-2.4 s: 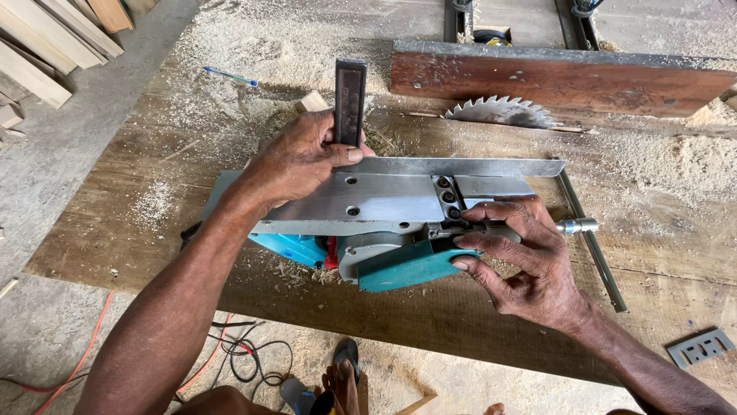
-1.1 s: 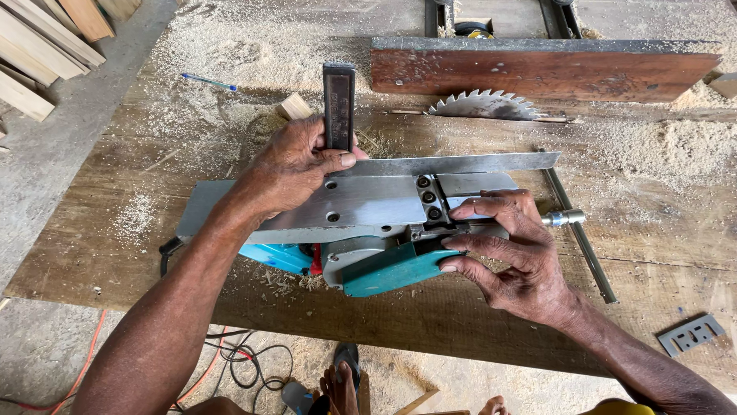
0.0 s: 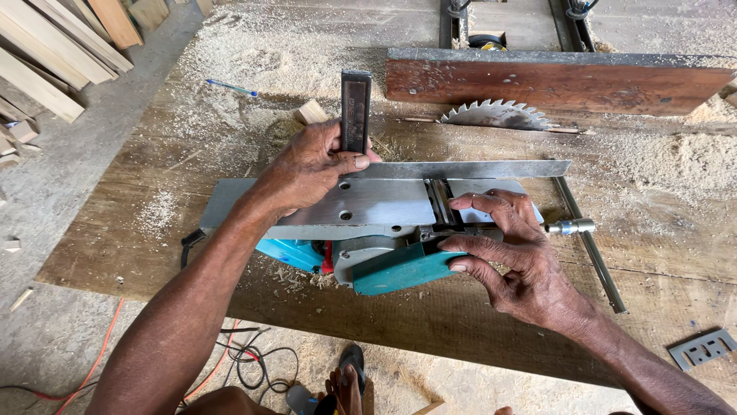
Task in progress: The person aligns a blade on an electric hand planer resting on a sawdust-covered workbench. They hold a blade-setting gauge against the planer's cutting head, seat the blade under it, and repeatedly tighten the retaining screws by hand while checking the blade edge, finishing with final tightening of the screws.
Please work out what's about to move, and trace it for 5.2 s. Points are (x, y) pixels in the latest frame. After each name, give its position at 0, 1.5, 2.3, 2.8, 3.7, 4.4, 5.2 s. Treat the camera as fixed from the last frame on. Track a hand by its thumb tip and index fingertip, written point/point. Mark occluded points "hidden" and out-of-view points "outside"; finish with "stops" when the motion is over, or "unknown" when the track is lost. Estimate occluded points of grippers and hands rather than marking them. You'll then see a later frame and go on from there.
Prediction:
steel try square with dark handle: (403, 171) (414, 149) (423, 152) (424, 159) (453, 256) (449, 231) (441, 226)
left hand: (367, 164)/(367, 152) (378, 144)/(381, 132) (390, 149)/(391, 139) (390, 154)/(391, 143) (402, 246)/(407, 231) (405, 222)/(403, 206) (398, 219)/(396, 204)
right hand: (453, 272)/(445, 248) (509, 153)/(503, 144) (513, 153)/(509, 148) (519, 160)/(513, 152) (576, 266)/(566, 247) (566, 238)/(561, 227) (493, 303)/(489, 275)

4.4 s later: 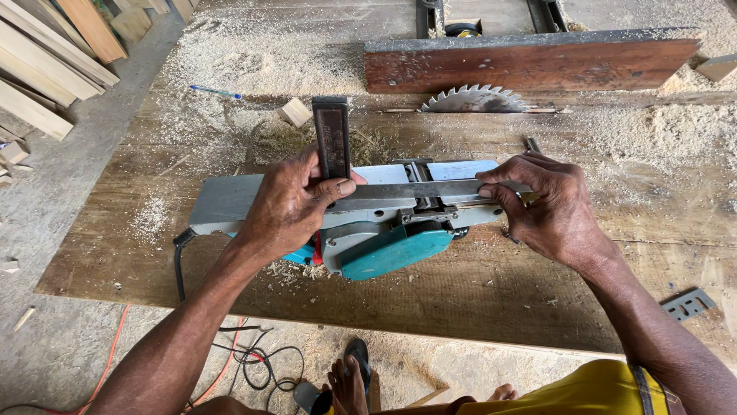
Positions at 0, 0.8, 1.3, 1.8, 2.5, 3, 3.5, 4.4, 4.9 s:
steel try square with dark handle: (389, 191) (383, 188) (386, 179) (391, 180) (380, 176) (378, 169) (373, 167) (384, 153) (382, 150)
left hand: (349, 186)/(347, 172) (343, 184)/(341, 171) (344, 176)/(344, 164) (351, 177)/(349, 166) (343, 171)/(340, 163) (341, 165)/(341, 157) (336, 163)/(333, 152) (349, 152)/(346, 142) (349, 149)/(348, 140)
right hand: (494, 190)/(487, 180) (432, 252)/(425, 227) (432, 236)/(421, 212) (452, 213)/(440, 200) (471, 170)/(463, 162) (468, 162)/(458, 155) (462, 162)/(451, 151) (481, 160)/(449, 135) (477, 155)/(445, 133)

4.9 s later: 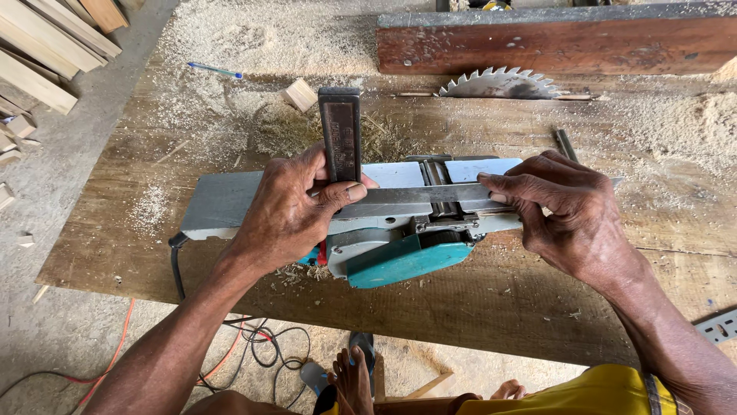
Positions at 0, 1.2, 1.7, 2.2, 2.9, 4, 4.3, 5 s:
steel try square with dark handle: (402, 196) (423, 211) (419, 188) (409, 179) (416, 170) (411, 178) (404, 178) (406, 183)
planer cutter drum with blade: (441, 189) (441, 189) (441, 189) (441, 189) (441, 189) (443, 201) (441, 203) (446, 218)
left hand: (358, 194)/(357, 180) (370, 202)/(372, 185) (373, 177)/(372, 164) (364, 169)/(363, 157) (370, 163)/(368, 151) (362, 170)/(359, 160) (358, 170)/(354, 161) (360, 175)/(354, 168)
right hand: (528, 205)/(488, 178) (537, 215)/(521, 200) (525, 188)/(511, 174) (513, 217)/(503, 198) (544, 169)/(515, 157) (476, 319)/(470, 285) (462, 308)/(451, 277) (464, 317)/(458, 285)

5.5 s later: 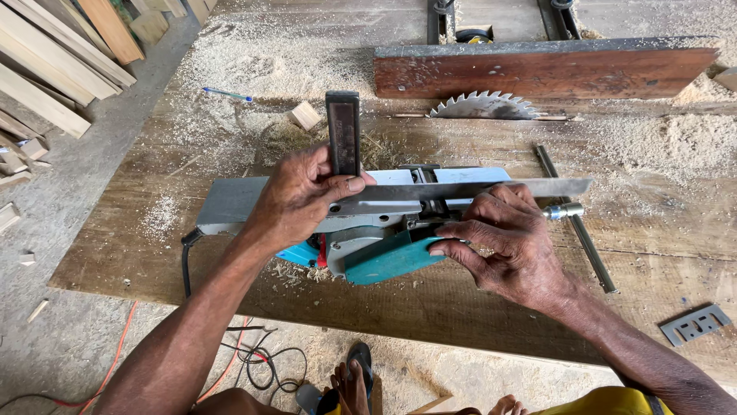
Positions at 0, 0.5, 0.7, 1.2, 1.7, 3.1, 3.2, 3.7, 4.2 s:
steel try square with dark handle: (401, 191) (391, 196) (391, 195) (395, 199) (396, 196) (391, 178) (392, 171) (391, 168) (390, 179)
planer cutter drum with blade: (430, 191) (418, 195) (418, 194) (423, 199) (424, 196) (422, 174) (422, 174) (422, 174) (418, 178)
left hand: (359, 185)/(360, 179) (351, 190)/(349, 180) (349, 190)/(348, 179) (355, 194)/(353, 186) (353, 192)/(351, 182) (354, 174)/(352, 163) (354, 168)/(352, 158) (356, 165)/(355, 158) (352, 177)/(348, 168)
right hand: (440, 257)/(443, 236) (428, 259)/(427, 240) (430, 256)/(427, 233) (431, 264)/(430, 242) (433, 261)/(432, 239) (485, 173)/(477, 166) (482, 167)/(476, 163) (456, 183)/(452, 177) (427, 235)/(413, 212)

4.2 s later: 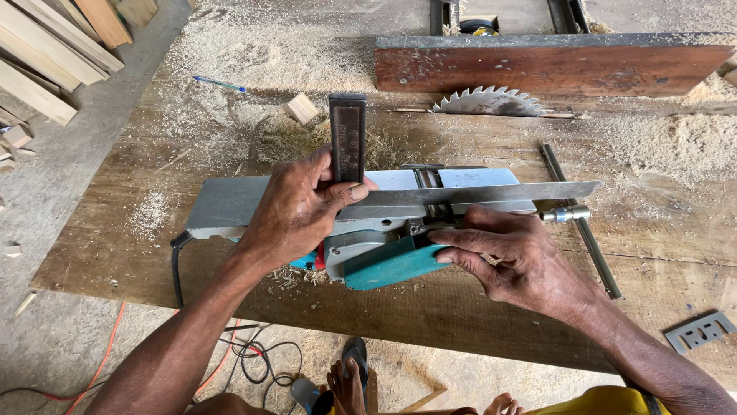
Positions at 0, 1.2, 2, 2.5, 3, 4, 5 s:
steel try square with dark handle: (404, 197) (411, 167) (411, 161) (408, 165) (406, 168) (409, 173) (401, 213)
left hand: (361, 194)/(357, 184) (373, 161)/(369, 150) (374, 154)/(372, 145) (369, 159)/(367, 150) (368, 162)/(365, 153) (368, 165)/(368, 155) (355, 206)/(355, 195)
right hand: (447, 264)/(432, 238) (466, 265)/(458, 244) (463, 254)/(453, 231) (459, 259)/(450, 239) (456, 261)/(448, 239) (461, 269)/(452, 247) (445, 280)/(442, 260)

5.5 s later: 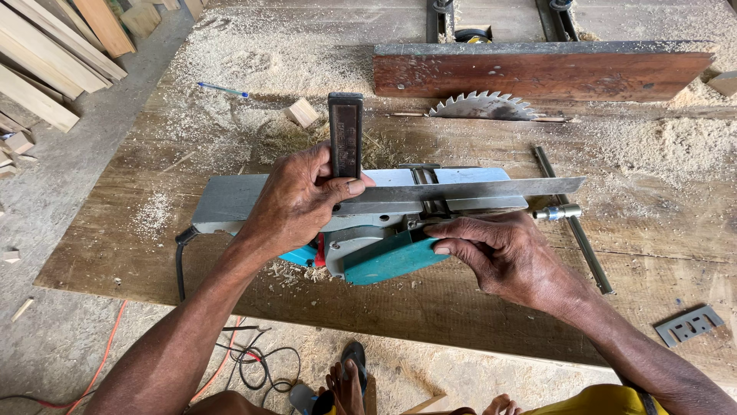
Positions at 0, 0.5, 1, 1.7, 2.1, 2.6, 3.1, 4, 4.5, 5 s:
steel try square with dark handle: (400, 193) (434, 195) (533, 165) (517, 191) stops
planer cutter drum with blade: (430, 190) (427, 194) (427, 194) (416, 178) (387, 165) (389, 172) (391, 171) (399, 163) (402, 165) (410, 166)
left hand: (357, 188)/(355, 179) (392, 181)/(389, 173) (401, 147)/(403, 160) (405, 154)/(398, 157) (374, 147)/(380, 154) (379, 154)/(385, 159) (383, 155)/(385, 158) (385, 150)/(392, 151) (392, 150)/(397, 152) (415, 152)/(403, 153)
right hand: (440, 253)/(430, 235) (499, 217)/(513, 175) (577, 210)/(584, 191) (495, 181)/(485, 187) (389, 185)/(380, 175) (394, 194)/(384, 184) (399, 196)/(387, 185) (408, 183)/(399, 172) (409, 185)/(400, 173) (415, 175)/(412, 171)

